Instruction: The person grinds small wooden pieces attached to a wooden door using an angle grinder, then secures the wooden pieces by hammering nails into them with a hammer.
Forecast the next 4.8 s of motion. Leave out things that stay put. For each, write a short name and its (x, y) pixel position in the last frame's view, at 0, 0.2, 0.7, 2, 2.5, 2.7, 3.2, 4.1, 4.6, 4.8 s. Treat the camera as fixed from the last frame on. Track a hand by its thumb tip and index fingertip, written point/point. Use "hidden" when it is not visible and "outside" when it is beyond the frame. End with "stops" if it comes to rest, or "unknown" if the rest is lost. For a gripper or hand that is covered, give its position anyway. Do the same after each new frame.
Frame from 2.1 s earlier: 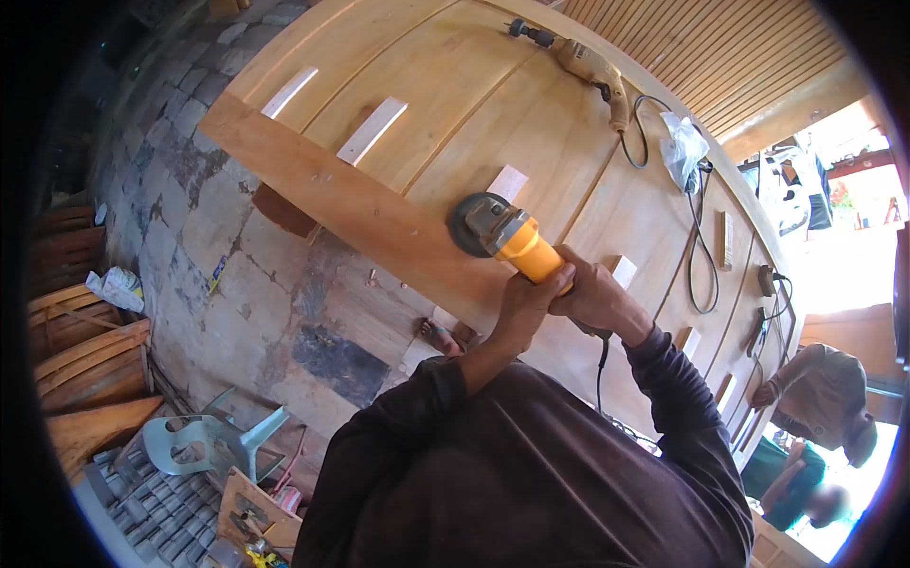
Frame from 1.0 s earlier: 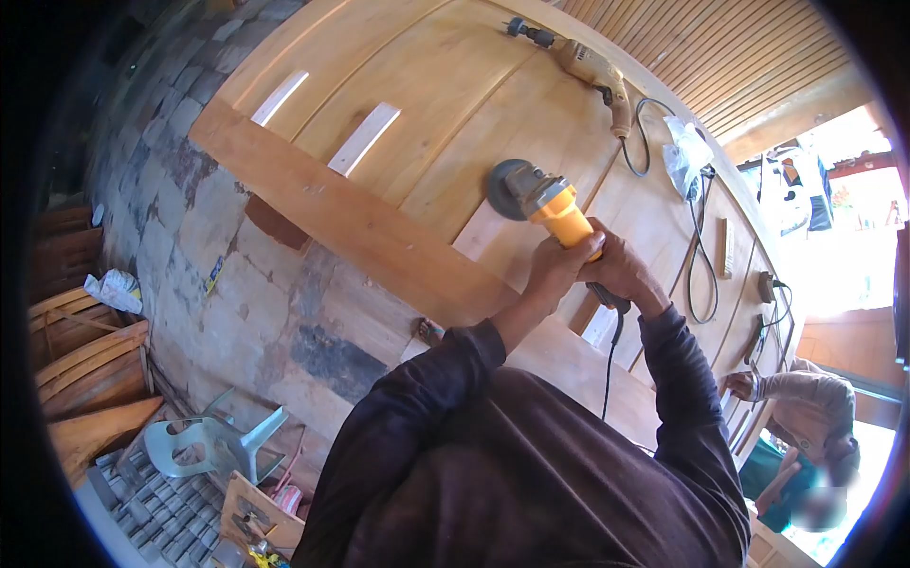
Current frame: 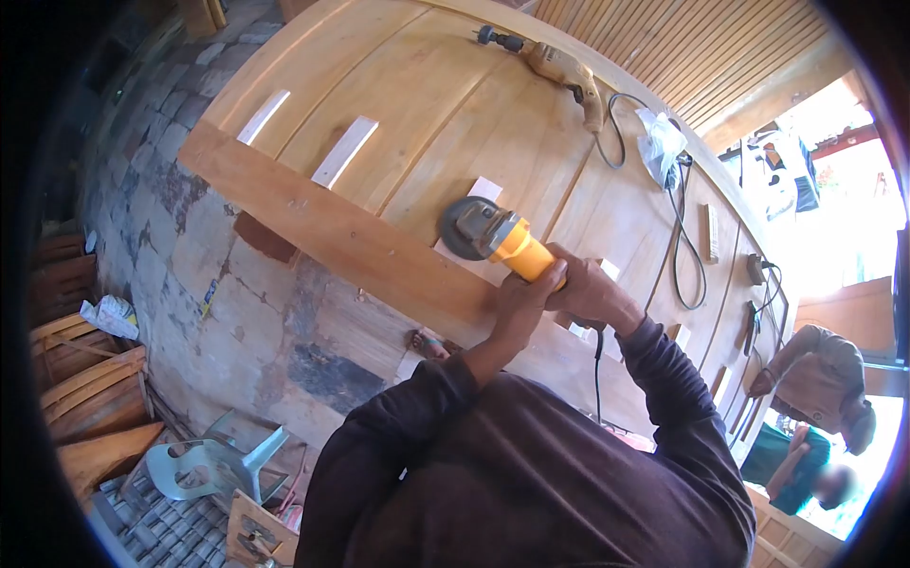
yellow angle grinder: (513, 244) (529, 226) (540, 199) (510, 219) (493, 247) (503, 235) (501, 251) (536, 201) (493, 238) (504, 227)
left hand: (557, 265)/(556, 266) (574, 248)/(572, 252) (581, 221)/(576, 225) (552, 238)/(549, 241) (539, 262)/(538, 260) (549, 254)/(547, 253) (550, 267)/(549, 268) (579, 220)/(575, 226) (541, 251)/(541, 252) (547, 240)/(547, 243)
right hand: (544, 302)/(540, 252) (553, 285)/(553, 239) (555, 260)/(557, 221) (534, 280)/(531, 236) (527, 302)/(519, 257) (533, 292)/(530, 251) (535, 305)/(531, 259) (558, 258)/(557, 218) (530, 291)/(522, 249) (535, 281)/(529, 239)

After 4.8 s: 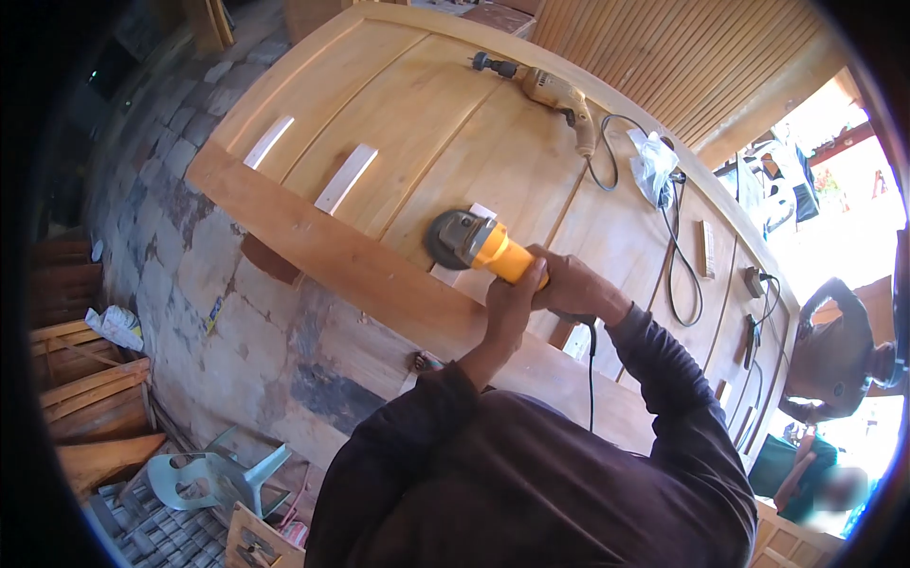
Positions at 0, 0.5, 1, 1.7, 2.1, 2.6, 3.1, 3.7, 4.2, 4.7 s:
yellow angle grinder: (496, 251) (513, 229) (441, 281) (364, 267) (368, 235) (374, 213) (352, 218) (364, 205) stops
left hand: (537, 263)/(539, 266) (553, 250)/(546, 256) (466, 303)/(466, 293) (391, 292)/(409, 287) (392, 257)/(402, 256) (392, 238)/(404, 237) (391, 243)/(395, 244) (398, 216)/(408, 216) (392, 207)/(406, 212) (395, 203)/(404, 205)
right hand: (526, 303)/(520, 262) (531, 294)/(536, 249) (472, 345)/(478, 297) (384, 335)/(403, 291) (396, 297)/(412, 258) (405, 280)/(417, 237) (379, 278)/(391, 235) (384, 251)/(388, 208) (383, 243)/(384, 208) (383, 239)/(385, 204)

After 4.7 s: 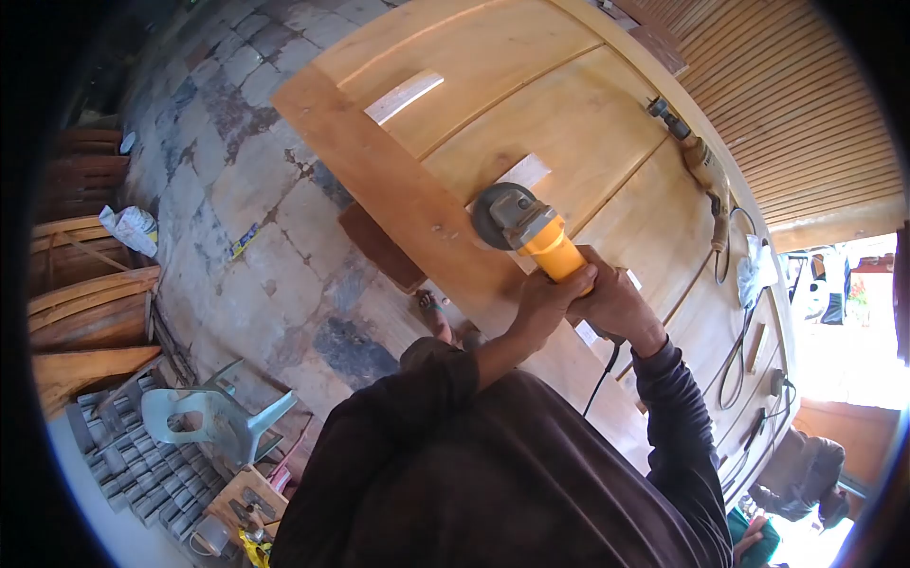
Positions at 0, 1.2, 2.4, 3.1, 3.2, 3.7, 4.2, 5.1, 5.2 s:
yellow angle grinder: (545, 241) (557, 224) (588, 194) (587, 180) (587, 181) (587, 179) (579, 181) (557, 193) (551, 196)
left hand: (589, 268)/(585, 262) (598, 252)/(594, 251) (624, 225)/(611, 228) (623, 210)/(614, 220) (623, 210)/(616, 220) (621, 207)/(612, 214) (619, 203)/(609, 213) (594, 220)/(589, 226) (590, 222)/(587, 227)
right hand: (565, 301)/(569, 256) (570, 283)/(580, 239) (593, 253)/(599, 219) (591, 241)/(595, 211) (591, 240)/(595, 210) (591, 237)/(595, 209) (586, 239)/(590, 204) (563, 256)/(568, 220) (559, 259)/(567, 222)

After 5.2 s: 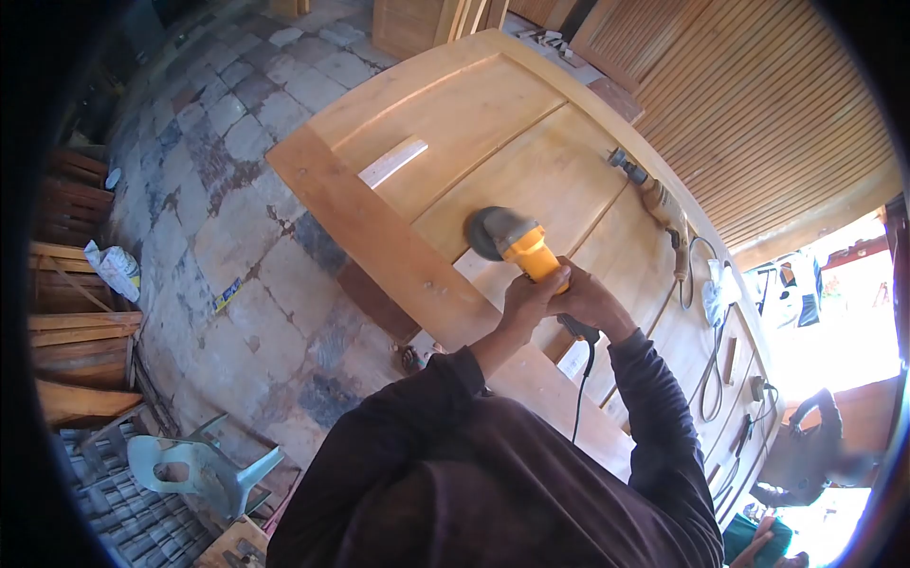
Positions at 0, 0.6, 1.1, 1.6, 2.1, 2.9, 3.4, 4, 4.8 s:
yellow angle grinder: (528, 250) (507, 280) (528, 271) (546, 250) (549, 256) (557, 238) (559, 235) stops
left hand: (563, 270)/(560, 274) (546, 302)/(546, 302) (563, 285)/(560, 289) (576, 273)/(572, 280) (584, 274)/(573, 278) (587, 260)/(580, 265) (590, 258)/(580, 262) (589, 258)/(580, 264) (591, 248)/(585, 258)
right hand: (538, 304)/(543, 271) (528, 337)/(532, 299) (542, 323)/(545, 284) (550, 305)/(556, 272) (557, 305)/(564, 274) (561, 288)/(566, 262) (563, 283)/(567, 259) (563, 288)/(567, 259) (565, 279)/(566, 249)

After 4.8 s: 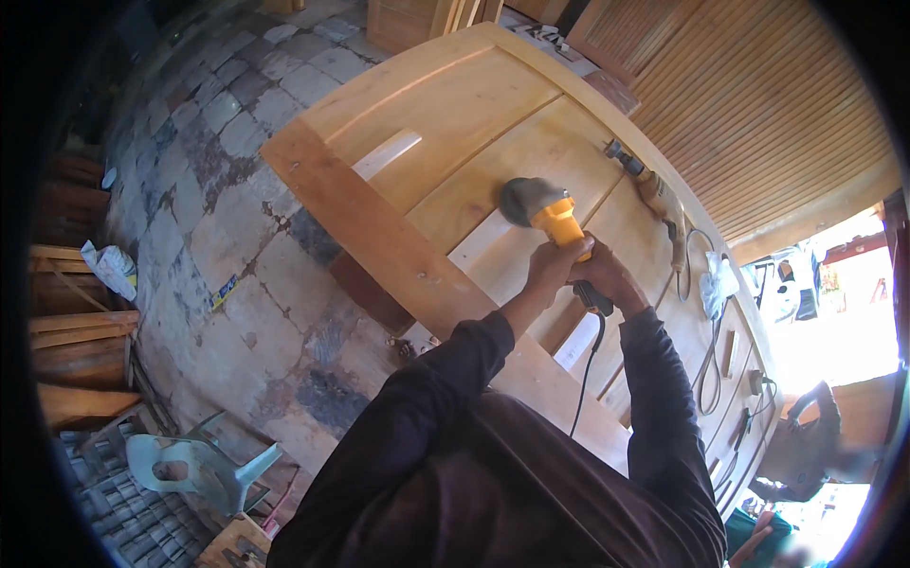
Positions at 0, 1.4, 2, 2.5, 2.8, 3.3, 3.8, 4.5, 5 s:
yellow angle grinder: (555, 219) (550, 217) (547, 216) (544, 216) (542, 219) (546, 223) (542, 238) (539, 243) (527, 257)
left hand: (586, 239)/(580, 249) (580, 235)/(576, 246) (580, 236)/(575, 243) (575, 238)/(569, 245) (573, 239)/(570, 247) (579, 244)/(574, 250) (576, 257)/(569, 262) (571, 267)/(566, 272) (563, 276)/(557, 278)
right hand: (560, 270)/(561, 240) (556, 266)/(558, 239) (555, 269)/(555, 239) (550, 271)/(552, 244) (552, 274)/(552, 244) (554, 280)/(554, 248) (553, 291)/(556, 259) (547, 297)/(551, 266) (535, 311)/(540, 277)

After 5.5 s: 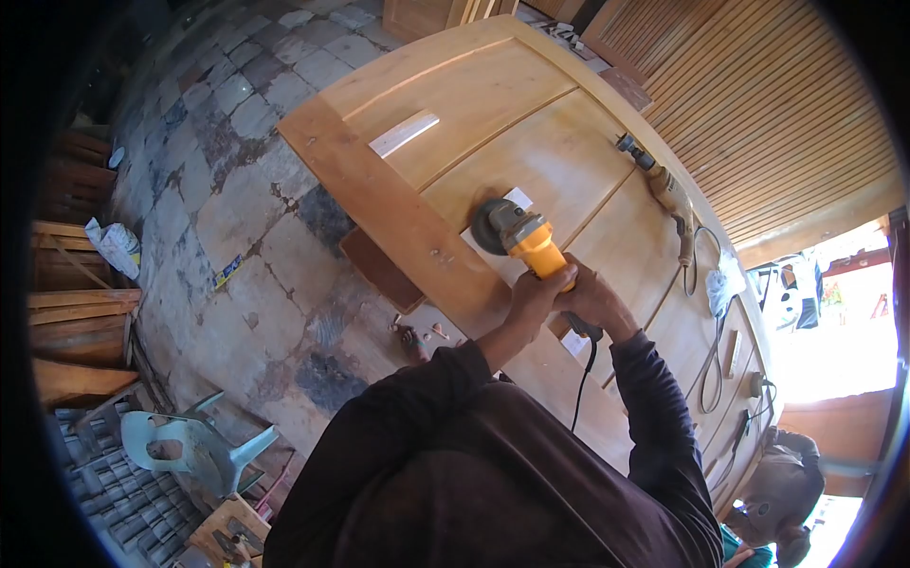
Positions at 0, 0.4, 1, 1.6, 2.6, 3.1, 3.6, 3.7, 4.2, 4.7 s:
yellow angle grinder: (533, 246) (525, 254) (525, 254) (550, 223) (549, 211) (543, 214) (563, 201) (554, 207) (554, 205) (582, 213)
left hand: (570, 267)/(562, 267) (564, 275)/(558, 275) (564, 274)/(559, 273) (584, 243)/(580, 248) (580, 232)/(576, 238) (577, 231)/(575, 238) (593, 221)/(589, 231) (587, 226)/(584, 235) (588, 221)/(583, 230) (610, 237)/(602, 242)
right hand: (542, 300)/(547, 265) (541, 309)/(547, 271) (543, 307)/(546, 269) (560, 275)/(564, 245) (556, 260)/(559, 234) (555, 264)/(559, 235) (567, 252)/(568, 226) (563, 255)/(565, 232) (562, 254)/(565, 233) (581, 262)/(591, 236)

